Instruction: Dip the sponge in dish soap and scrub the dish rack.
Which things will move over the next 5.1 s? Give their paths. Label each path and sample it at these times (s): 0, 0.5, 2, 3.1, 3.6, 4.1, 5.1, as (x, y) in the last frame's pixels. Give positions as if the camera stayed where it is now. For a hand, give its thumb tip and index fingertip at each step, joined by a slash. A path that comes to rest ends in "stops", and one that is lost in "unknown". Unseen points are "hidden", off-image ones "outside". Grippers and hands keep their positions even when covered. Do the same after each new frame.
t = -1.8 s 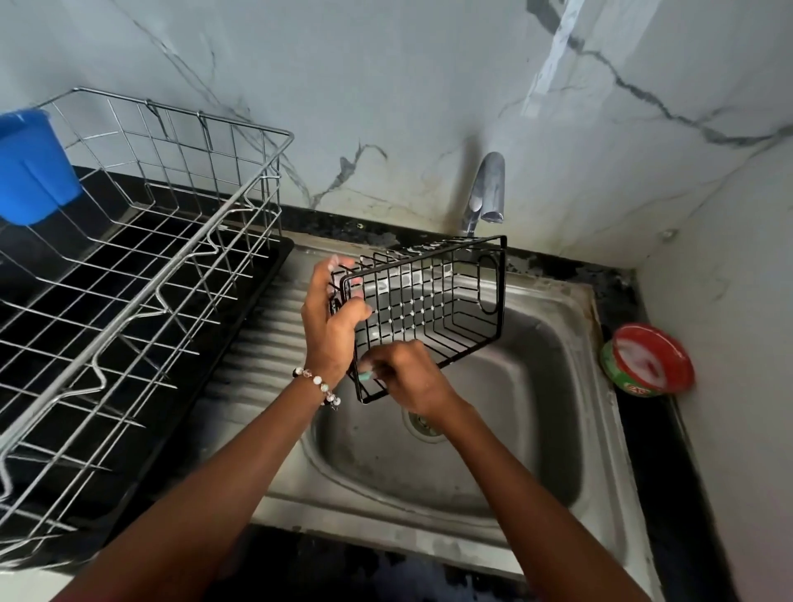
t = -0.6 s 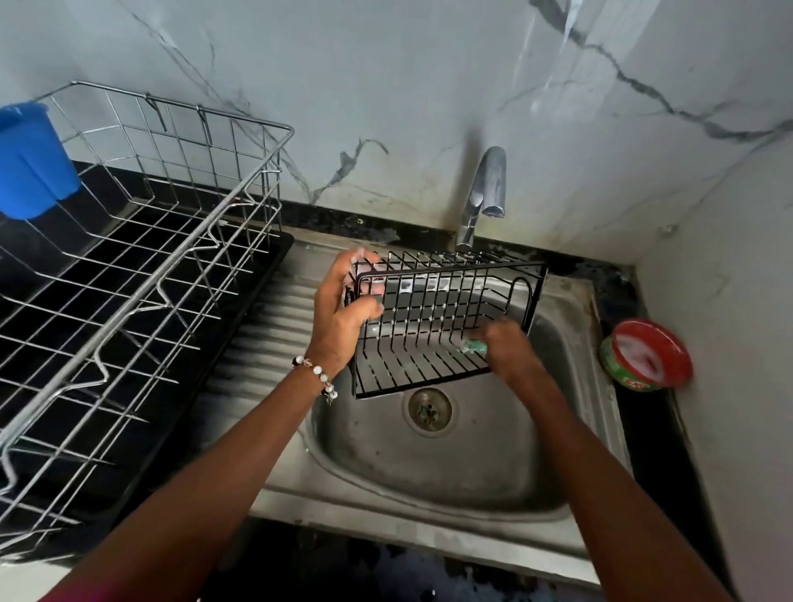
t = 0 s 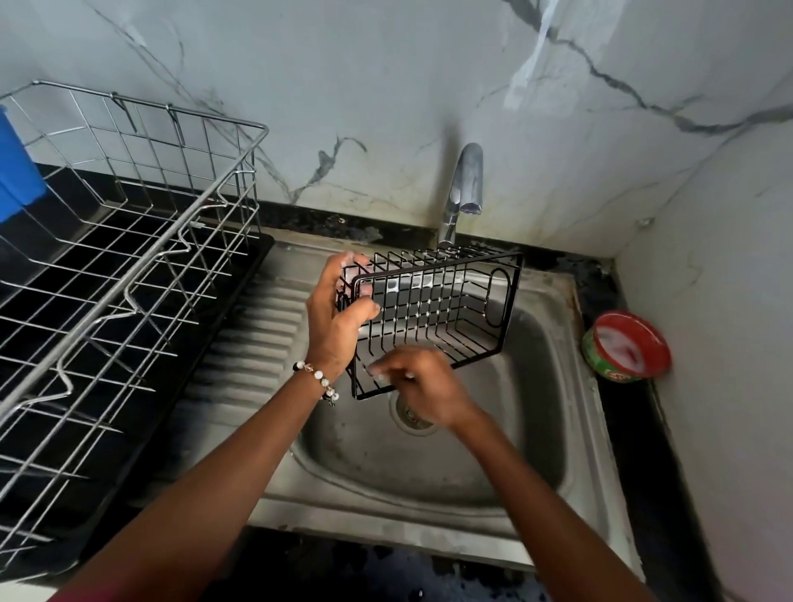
black wire basket: (429, 313) (422, 316) (413, 309) (402, 301) (399, 308) (409, 331) (426, 385)
small green sponge: (459, 349) (459, 353) (412, 388) (373, 394) (431, 390) (443, 379) (471, 352)
left hand: (373, 302)/(367, 256) (369, 298)/(363, 264) (384, 310)/(361, 286) (347, 315)/(347, 289) (365, 303)/(348, 285) (382, 310)/(375, 312) (392, 287)/(397, 298)
right hand: (396, 377)/(376, 371) (476, 344)/(462, 325) (417, 388)/(415, 378) (376, 386)/(371, 375) (436, 370)/(432, 368) (448, 355)/(438, 336) (474, 366)/(452, 342)

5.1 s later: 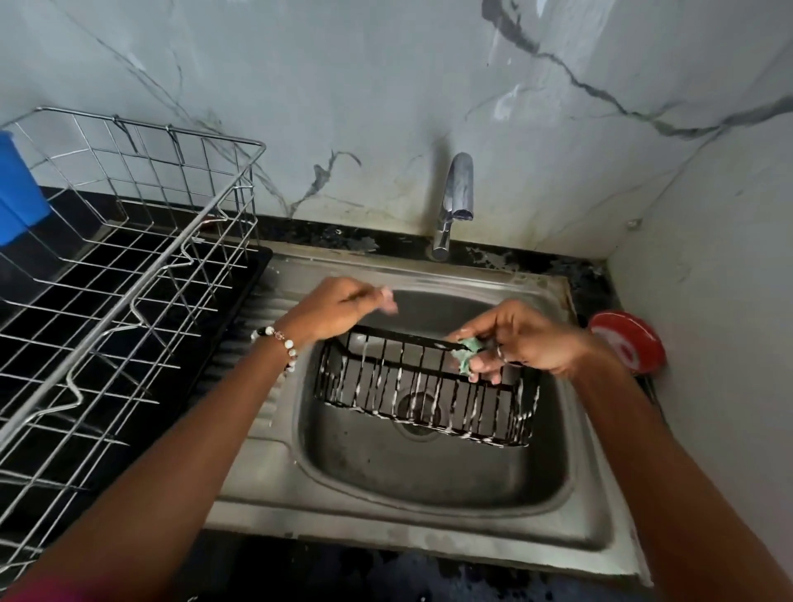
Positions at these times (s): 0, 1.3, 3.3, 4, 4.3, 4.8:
black wire basket: (425, 387) (420, 363) hidden (436, 320) (430, 338) (422, 323)
small green sponge: (468, 354) hidden hidden (510, 336) (476, 328) (479, 338)
left hand: (389, 293)/(394, 304) (391, 313)/(390, 334) unknown
right hand: (472, 367)/(449, 345) (490, 304)/(475, 287) unknown

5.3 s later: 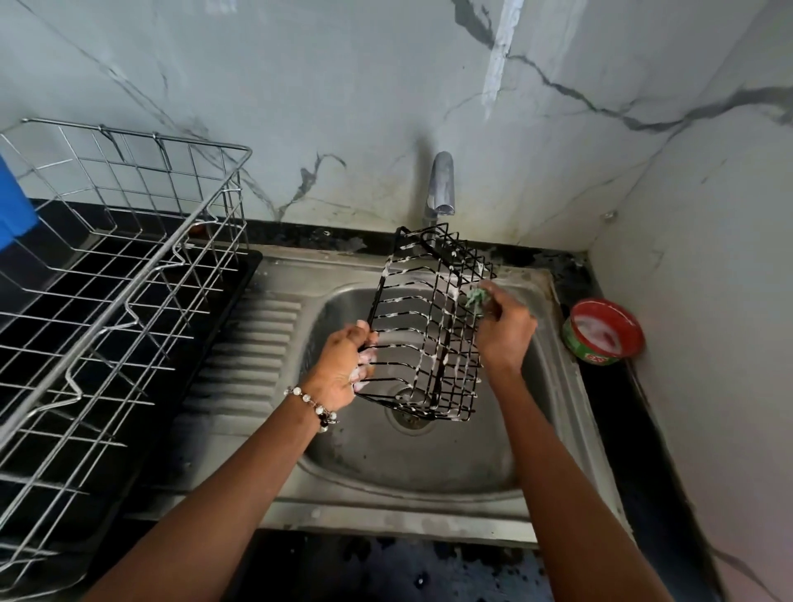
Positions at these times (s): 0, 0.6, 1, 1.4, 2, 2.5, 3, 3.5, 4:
black wire basket: (428, 325) (433, 344) (413, 345) (399, 352) (413, 346) (417, 333) (411, 350) (421, 335) (411, 338)
small green sponge: (477, 298) (488, 274) (506, 275) (491, 274) (470, 272) (474, 282) (402, 299) (444, 305) (480, 310)
left hand: (362, 320)/(373, 340) (383, 271)/(412, 277) (384, 266)/(396, 283) (381, 263)/(395, 282) (375, 275)/(383, 286) (362, 288)/(373, 306) (387, 257)/(381, 293) (386, 258)/(367, 293) (363, 263)/(357, 290)
right hand: (491, 310)/(487, 281) (492, 295)/(491, 265) (515, 284)/(514, 266) (438, 317)/(407, 286) (477, 281)/(466, 263) (475, 287)/(464, 279) (419, 307)/(398, 284) (469, 310)/(450, 285) (518, 342)/(481, 307)

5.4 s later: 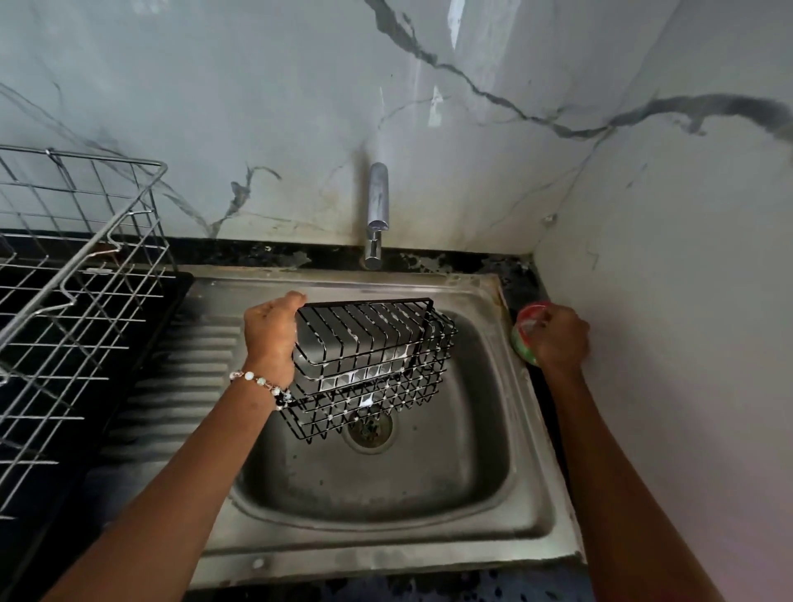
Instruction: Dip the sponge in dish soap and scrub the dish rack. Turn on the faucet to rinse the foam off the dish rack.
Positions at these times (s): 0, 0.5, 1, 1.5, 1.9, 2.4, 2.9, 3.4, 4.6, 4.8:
black wire basket: (367, 365) (318, 371) (319, 372) (332, 381) (357, 366) (372, 358) (388, 357) (382, 368) (364, 353) (364, 351)
chrome faucet handle: (373, 259) (371, 257) (368, 251) (355, 254) stops
left hand: (307, 293)/(304, 315) (248, 310)/(234, 324) (247, 313)/(250, 319) (294, 299)/(291, 319) (347, 273)/(349, 301) (373, 293)/(385, 308) (383, 287)/(395, 306) (367, 293)/(382, 314) (340, 303)/(363, 298) (337, 302)/(355, 295)
right hand: (535, 321)/(534, 319) (368, 270)/(366, 250) (367, 283)/(344, 249) (364, 265)/(351, 262) (376, 264)/(360, 260) (394, 266)/(374, 264) (389, 262)/(367, 260) (375, 260)/(355, 261) (358, 258)/(353, 271) (356, 257)/(347, 273)

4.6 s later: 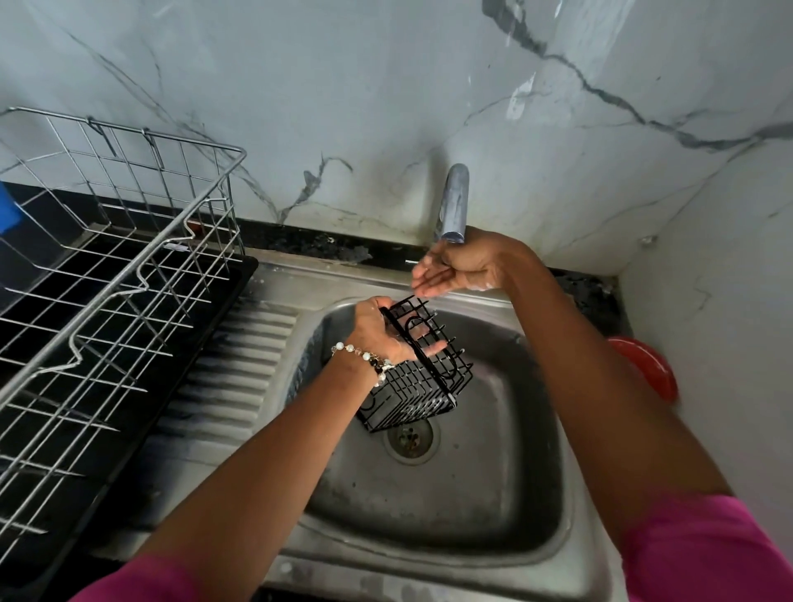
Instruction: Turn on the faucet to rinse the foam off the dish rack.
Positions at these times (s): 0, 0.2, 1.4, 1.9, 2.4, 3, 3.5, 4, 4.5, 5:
black wire basket: (416, 367) (417, 365) (411, 359) (434, 354) (429, 354) (435, 339) (428, 365) (468, 383) (470, 380) (471, 376)
left hand: (398, 310)/(423, 309) (395, 309)/(415, 304) (413, 304)/(428, 300) (390, 300)/(433, 306) (365, 264)/(413, 291) (372, 341)/(360, 357) (356, 334)/(368, 331) (429, 303)/(427, 322) unknown
right hand: (423, 266)/(416, 280) (423, 266)/(410, 281) (440, 278)/(419, 283) (450, 285)/(439, 270) (422, 339)/(417, 293) (506, 310)/(472, 299) (539, 317)/(532, 312) (442, 280)/(422, 285) (437, 267)/(419, 272) (437, 270)/(420, 277)

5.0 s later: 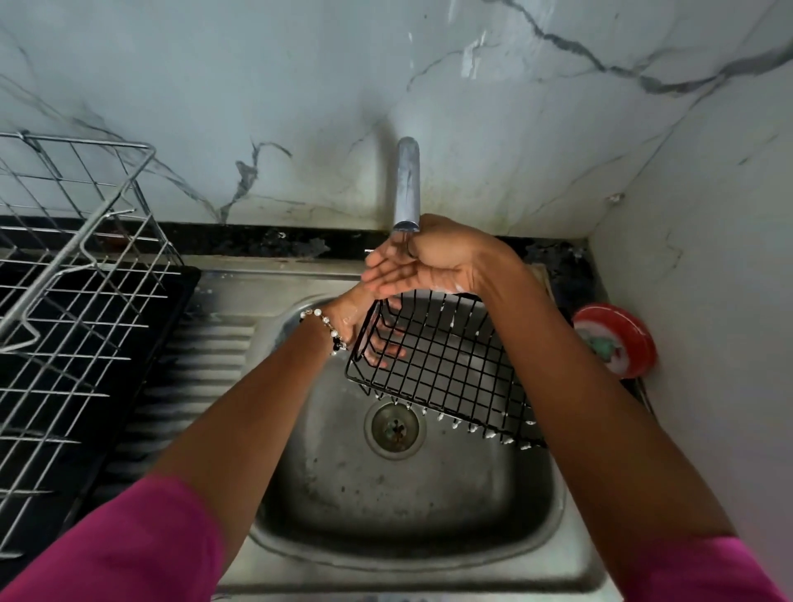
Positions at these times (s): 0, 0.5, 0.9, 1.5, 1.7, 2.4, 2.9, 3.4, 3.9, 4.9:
black wire basket: (449, 366) (440, 371) (431, 368) (454, 333) (457, 328) (454, 295) (440, 285) (443, 289) (449, 289) (438, 297)
left hand: (404, 281)/(405, 316) (381, 290)/(389, 325) (376, 282)/(399, 329) (369, 281)/(399, 289) (370, 288)/(394, 279) (352, 272)/(370, 263) (335, 264)/(356, 246) (340, 257)/(355, 238) (348, 256)/(364, 230) (349, 255)/(360, 256)
right hand: (396, 261)/(378, 271) (396, 259)/(378, 270) (396, 252)/(375, 258) (391, 273)/(373, 281) (391, 281)/(371, 288) (375, 281)/(354, 288) (374, 297)/(365, 311) (363, 297)/(362, 313) (374, 307)/(365, 321) (387, 276)/(372, 286)

